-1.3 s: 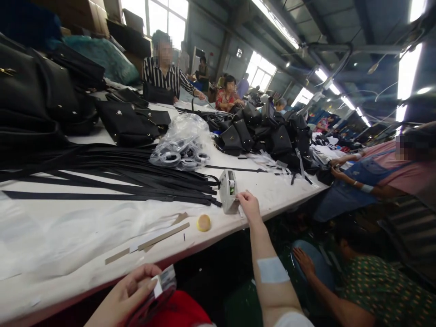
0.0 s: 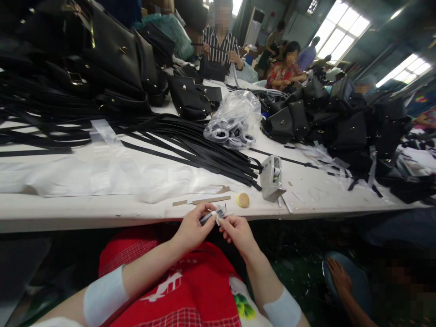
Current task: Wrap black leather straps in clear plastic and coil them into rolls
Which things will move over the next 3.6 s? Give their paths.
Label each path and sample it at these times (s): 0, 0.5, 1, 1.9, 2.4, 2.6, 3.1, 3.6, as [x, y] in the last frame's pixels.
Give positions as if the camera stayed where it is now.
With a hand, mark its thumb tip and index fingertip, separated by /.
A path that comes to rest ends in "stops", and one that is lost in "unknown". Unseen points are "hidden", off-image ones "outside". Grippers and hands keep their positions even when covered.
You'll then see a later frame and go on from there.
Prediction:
coiled black strap roll in clear plastic: [213, 216] [209, 211] [217, 220] [209, 208] [243, 131] [228, 138] hidden hidden
left hand: [216, 215]/[215, 211] [213, 208]/[208, 210] [218, 229]/[218, 220] [207, 212]/[204, 197] [181, 217]/[184, 201] [163, 209]/[167, 201] [174, 220]/[179, 224] [190, 221]/[192, 227]
right hand: [219, 218]/[220, 232] [213, 225]/[210, 227] [210, 225]/[215, 227] [214, 214]/[209, 212] [241, 129]/[244, 138] [227, 133]/[228, 136] [221, 194]/[220, 194] [245, 201]/[247, 197]

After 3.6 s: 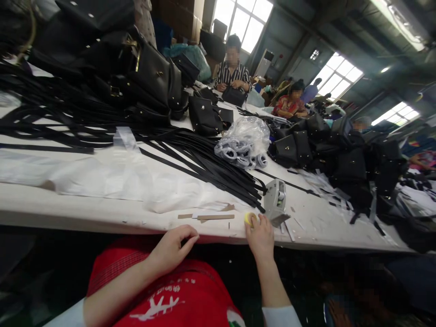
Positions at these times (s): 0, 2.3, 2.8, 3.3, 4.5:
long clear plastic sleeve: hidden [103, 300] [185, 243] [187, 254] [197, 259]
left hand: [197, 238]/[197, 245] [96, 280]/[104, 249] [172, 261]/[173, 265] [187, 251]/[189, 264] [211, 254]/[200, 265]
right hand: [249, 223]/[251, 219] [148, 265]/[150, 261] [199, 241]/[197, 235] [200, 250]/[199, 248] [216, 242]/[209, 249]

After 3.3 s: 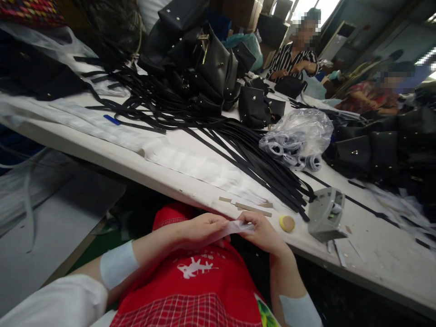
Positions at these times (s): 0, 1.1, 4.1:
long clear plastic sleeve: [228, 231] [237, 238] [200, 212]
left hand: [230, 228]/[228, 240] [252, 239]/[239, 244] [213, 234]/[202, 240]
right hand: [239, 232]/[238, 230] [256, 230]/[250, 234] [207, 221]/[213, 224]

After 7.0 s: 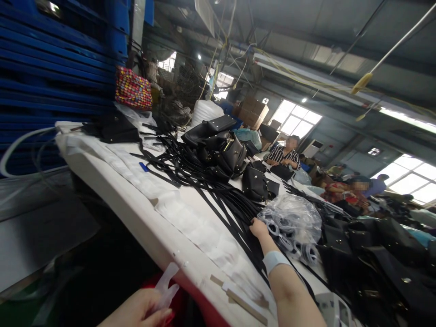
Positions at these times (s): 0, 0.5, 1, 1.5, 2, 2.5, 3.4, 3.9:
long clear plastic sleeve: [166, 287] [162, 286] [183, 255] [176, 274] [184, 275] [169, 289] [172, 291] [172, 278]
black leather strap: hidden [256, 222] [234, 214] [222, 220] [218, 249] [231, 245] [223, 249] [207, 236]
left hand: [176, 310]/outside [171, 312]/outside [197, 272]/[197, 290] [183, 308]/[178, 326] [192, 298]/[188, 318] [169, 317]/outside [174, 314]/[182, 316] [179, 284]/[175, 302]
right hand: [250, 225]/[253, 223] [258, 223]/[260, 224] [237, 214]/[231, 217] [224, 223]/[217, 220] [207, 260]/[200, 258] [245, 236]/[235, 235] [229, 242]/[219, 243] [183, 271]/[180, 289]

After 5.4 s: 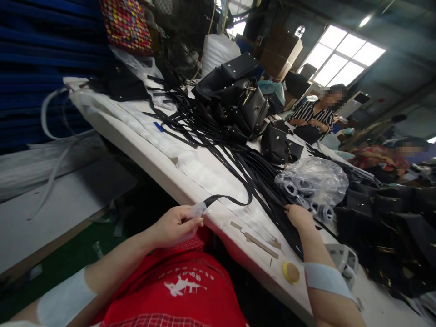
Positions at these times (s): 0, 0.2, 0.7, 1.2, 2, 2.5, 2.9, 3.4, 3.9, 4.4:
long clear plastic sleeve: [196, 213] [197, 214] [204, 224] [201, 228] [202, 215] [190, 228] [182, 237] [176, 221] [168, 229] [175, 238]
black leather strap: [244, 200] [245, 200] [245, 206] [228, 210] [236, 197] [221, 188] [212, 212] [201, 201] [200, 203] [211, 200]
black leather strap: hidden [278, 208] [265, 206] [243, 200] [240, 202] [236, 208] [215, 212] [203, 201] [203, 203] [214, 200]
left hand: [202, 221]/[201, 228] [203, 224]/[195, 232] [209, 236]/[194, 244] [208, 240]/[201, 244] [206, 221]/[207, 230] unknown
right hand: [286, 213]/[283, 211] [280, 213]/[278, 214] [267, 209]/[263, 197] [233, 211]/[231, 206] [232, 204]/[232, 203] [220, 205]/[211, 204] [220, 188]/[217, 194] [217, 176]/[218, 185] [231, 168]/[228, 179] [209, 185]/[202, 188]

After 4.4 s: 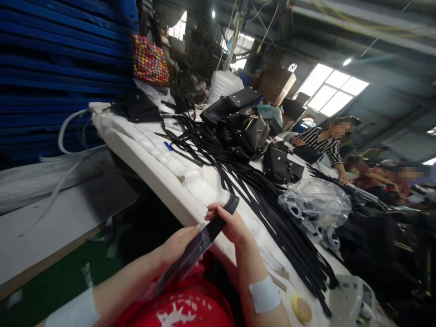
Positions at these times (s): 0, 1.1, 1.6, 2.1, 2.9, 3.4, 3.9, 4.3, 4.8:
long clear plastic sleeve: [181, 266] hidden hidden [195, 239] [205, 241] [216, 245] [247, 221] [276, 223] [303, 225]
black leather strap: [218, 223] [222, 204] [219, 210] [216, 217] [231, 216] [238, 219] [282, 196] [332, 199] [354, 203]
black leather strap: [221, 223] [226, 208] [222, 212] [217, 218] [234, 215] [241, 218] [285, 197] [336, 200] [359, 204]
right hand: [217, 209]/[210, 211] [226, 209]/[219, 201] unknown

